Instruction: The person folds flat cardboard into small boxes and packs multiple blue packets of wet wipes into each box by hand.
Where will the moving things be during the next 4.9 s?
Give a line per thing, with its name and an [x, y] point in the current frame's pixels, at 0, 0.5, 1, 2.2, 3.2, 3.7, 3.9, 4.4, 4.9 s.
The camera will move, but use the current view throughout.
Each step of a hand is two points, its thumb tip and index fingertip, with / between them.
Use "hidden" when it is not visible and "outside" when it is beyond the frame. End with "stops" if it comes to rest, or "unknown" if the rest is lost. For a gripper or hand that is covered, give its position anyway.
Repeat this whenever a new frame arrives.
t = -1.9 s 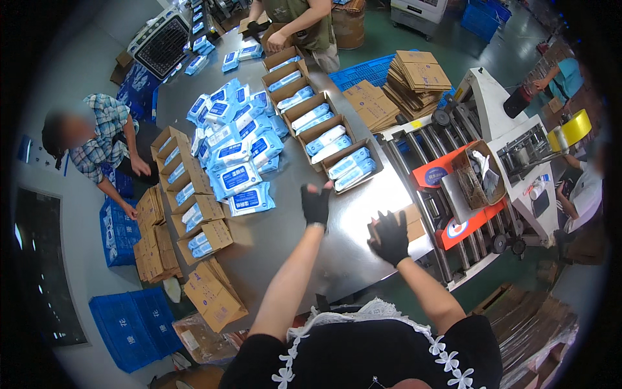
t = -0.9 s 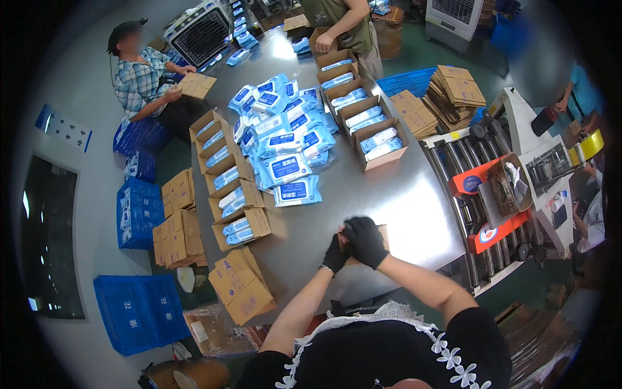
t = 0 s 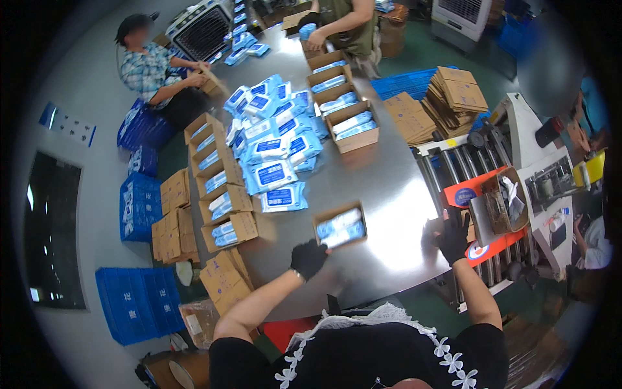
small cardboard box of wipes: [340, 227] [341, 251] [425, 240] hidden hidden hidden hidden hidden hidden
small cardboard box of wipes: [353, 126] [353, 126] [353, 126] [376, 263] [461, 229] hidden hidden hidden hidden
small cardboard box of wipes: [338, 102] [338, 102] [338, 102] [338, 102] [337, 252] [343, 244] [344, 251] [432, 235] [454, 229]
small cardboard box of wipes: [228, 232] [228, 232] [228, 232] [228, 232] [228, 232] [228, 232] [228, 232] [249, 241] [326, 262]
left hand: [330, 250]/[323, 249] [329, 258]/[318, 239] [365, 225]/[359, 206] [369, 264]/[361, 250] [334, 273]/[325, 267] [340, 243]/[329, 231] [338, 249]/[333, 236] [268, 248]/[266, 248] [323, 270]/[316, 268]
right hand: [430, 238]/[438, 216] [339, 261]/[336, 256] [396, 245]/[399, 232] [350, 249]/[355, 239] [364, 274]/[365, 252] [317, 235]/[322, 221] [319, 254]/[323, 236] [418, 246]/[413, 226] [351, 281]/[356, 264]

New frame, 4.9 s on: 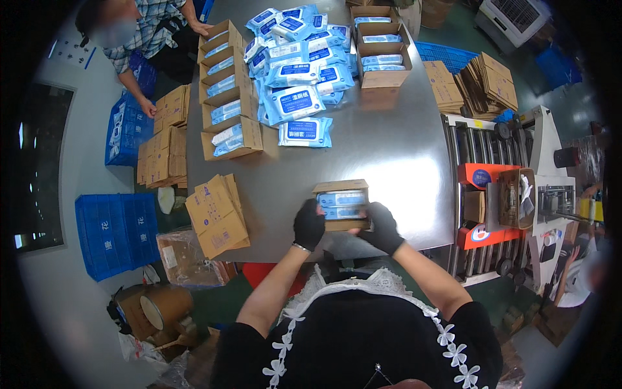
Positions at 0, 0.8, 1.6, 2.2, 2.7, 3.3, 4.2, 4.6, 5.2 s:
small cardboard box of wipes: [342, 205] [417, 214] [476, 208] hidden hidden hidden hidden hidden hidden
small cardboard box of wipes: [231, 139] [231, 139] [340, 209] [337, 217] [389, 227] [470, 207] hidden hidden hidden
small cardboard box of wipes: [226, 111] [226, 111] [226, 111] [226, 111] [226, 111] [257, 180] [299, 165] [299, 218] [333, 207]
left hand: [331, 213]/[324, 210] [305, 171]/[300, 162] [355, 222]/[348, 212] [331, 229]/[325, 209] [280, 156]/[270, 139] [282, 195]/[282, 192] [291, 151]/[286, 149] [305, 208]/[294, 204] [327, 216]/[325, 196]
right hand: [359, 231]/[369, 214] [387, 201]/[390, 193] [370, 225]/[379, 212] [340, 233]/[343, 216] [368, 231]/[378, 209] [445, 205]/[454, 186] [331, 155]/[333, 155] [314, 216]/[321, 209] [307, 205]/[313, 188]

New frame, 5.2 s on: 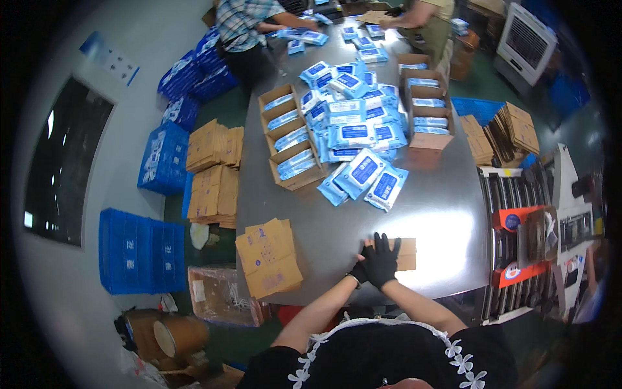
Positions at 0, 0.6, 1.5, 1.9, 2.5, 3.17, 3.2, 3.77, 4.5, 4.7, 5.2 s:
small cardboard box of wipes: [393, 254] [501, 246] hidden hidden hidden hidden hidden hidden hidden hidden hidden
small cardboard box of wipes: [296, 166] [295, 189] [369, 278] [407, 275] [500, 250] hidden hidden hidden hidden hidden hidden
small cardboard box of wipes: [291, 140] [291, 140] [291, 140] [291, 140] [309, 211] [363, 266] [363, 267] [379, 258] [495, 251] [501, 247] hidden
small cardboard box of wipes: [283, 120] [283, 120] [283, 120] [283, 120] [283, 120] [283, 120] [283, 120] [283, 120] [291, 169] [330, 231] [386, 263]
left hand: [376, 266]/[374, 247] [294, 207]/[293, 207] [360, 283]/[344, 264] [306, 185]/[298, 172] [317, 221]/[315, 220] [359, 289]/[352, 274] [360, 289]/[354, 273] [356, 276]/[365, 253] [280, 186]/[277, 186] [315, 254]/[313, 250] [373, 271]/[365, 251]
right hand: [363, 254]/[370, 238] [491, 251]/[490, 235] [356, 280]/[355, 271] [381, 291]/[383, 269] [481, 257]/[486, 235] [369, 293]/[378, 273] [368, 291]/[376, 272] [355, 270]/[363, 249] [475, 271]/[479, 247] [482, 259]/[491, 240] [388, 273]/[385, 263]

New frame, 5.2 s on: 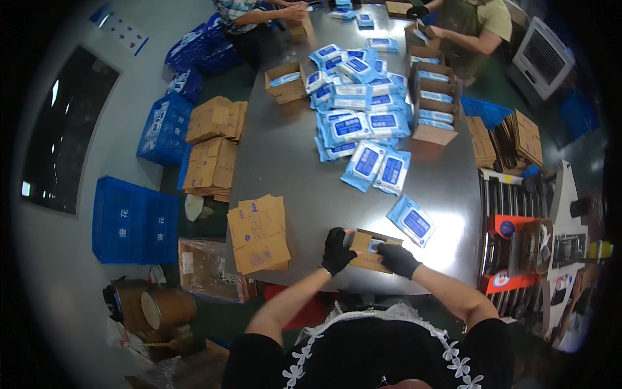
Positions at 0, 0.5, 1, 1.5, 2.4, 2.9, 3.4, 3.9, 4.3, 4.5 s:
small cardboard box of wipes: [435, 124] [435, 124] [431, 169] [434, 225] [487, 250] hidden hidden hidden hidden hidden
small cardboard box of wipes: [436, 96] [436, 96] [436, 96] [436, 96] [431, 146] [429, 228] [465, 248] [496, 249] hidden hidden
small cardboard box of wipes: [433, 76] [433, 76] [433, 76] [433, 76] [433, 76] [433, 76] [433, 76] [438, 149] [431, 230] [429, 223]
small cardboard box of wipes: [374, 250] [387, 261] [490, 255] hidden hidden hidden hidden hidden hidden hidden
blue wet wipes packet: [392, 171] [392, 171] [392, 171] [392, 171] [386, 196] [377, 189] stops
left hand: [361, 257]/[355, 236] [339, 249]/[343, 243] [416, 184]/[416, 180] [420, 249]/[422, 239] [419, 157]/[416, 154] [416, 245]/[418, 229] [419, 224]/[421, 212] [422, 169]/[419, 168] [409, 251]/[412, 240] [414, 229]/[405, 205]
right hand: [376, 261]/[373, 250] [363, 275]/[365, 255] [472, 269]/[476, 249] [436, 250]/[443, 234] [475, 260]/[484, 240] [427, 247]/[428, 234] [434, 252]/[447, 230] [479, 257]/[484, 238] [425, 256]/[431, 238] [428, 233]/[433, 220]

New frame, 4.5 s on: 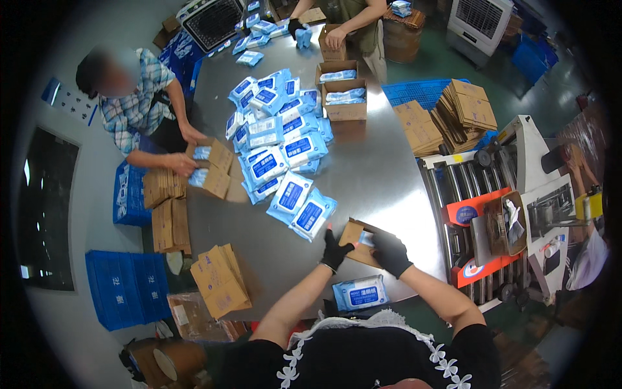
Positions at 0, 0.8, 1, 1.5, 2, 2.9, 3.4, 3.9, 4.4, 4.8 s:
small cardboard box of wipes: [363, 242] [453, 240] [457, 243] hidden hidden hidden hidden hidden hidden hidden
small cardboard box of wipes: [345, 99] [347, 103] [353, 123] [373, 242] [408, 253] hidden hidden hidden hidden hidden
small cardboard box of wipes: hidden hidden hidden hidden [353, 128] [359, 153] [379, 238] [380, 231] [369, 232] [397, 240]
left hand: [358, 247]/[344, 224] [330, 118]/[328, 115] [337, 143]/[335, 142] [373, 260]/[370, 251] [376, 268]/[379, 248] [352, 151]/[342, 135] [379, 216]/[369, 217] [376, 233]/[366, 230] [355, 237]/[344, 222] [340, 259]/[341, 241]
right hand: [368, 251]/[371, 236] [426, 256]/[433, 236] [443, 255]/[450, 236] [369, 260]/[375, 251] [372, 255]/[382, 236] [391, 203]/[404, 182] [406, 247]/[407, 240] [394, 219]/[401, 219] [372, 236]/[374, 233] [373, 255]/[382, 235]

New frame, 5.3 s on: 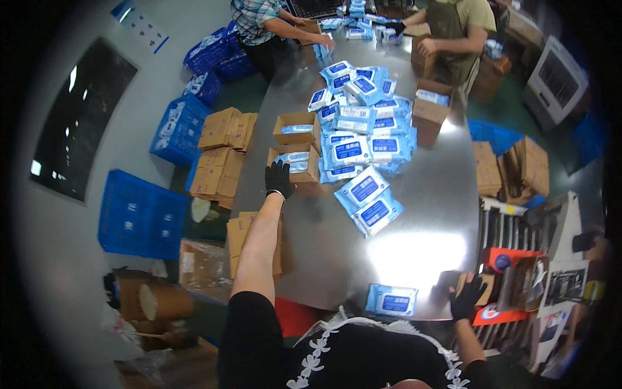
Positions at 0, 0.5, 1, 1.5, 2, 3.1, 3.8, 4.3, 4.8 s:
small cardboard box of wipes: [473, 288] [489, 289] hidden hidden hidden hidden hidden hidden hidden
small cardboard box of wipes: [294, 162] [299, 187] [314, 260] [320, 247] [318, 250] [485, 291] hidden hidden hidden
small cardboard box of wipes: [296, 129] [296, 129] [296, 129] [296, 129] [296, 129] [294, 181] [318, 268] [397, 294] [484, 290]
blue wet wipes packet: [392, 301] [393, 301] [375, 269] [355, 210] stops
left hand: [293, 185]/[287, 165] [300, 202]/[299, 204] [316, 275]/[302, 264] [314, 274]/[312, 264] [317, 255]/[304, 237] [280, 197]/[270, 196] [313, 282]/[313, 269] [362, 316]/[370, 303] [391, 177]/[392, 155]
right hand: [456, 289]/[474, 274] [415, 306]/[426, 289] [385, 273]/[391, 257] [325, 271]/[331, 259] [305, 247]/[307, 237] [464, 288]/[473, 271] [329, 288]/[335, 276] [365, 295]/[372, 275] [470, 297]/[476, 281]

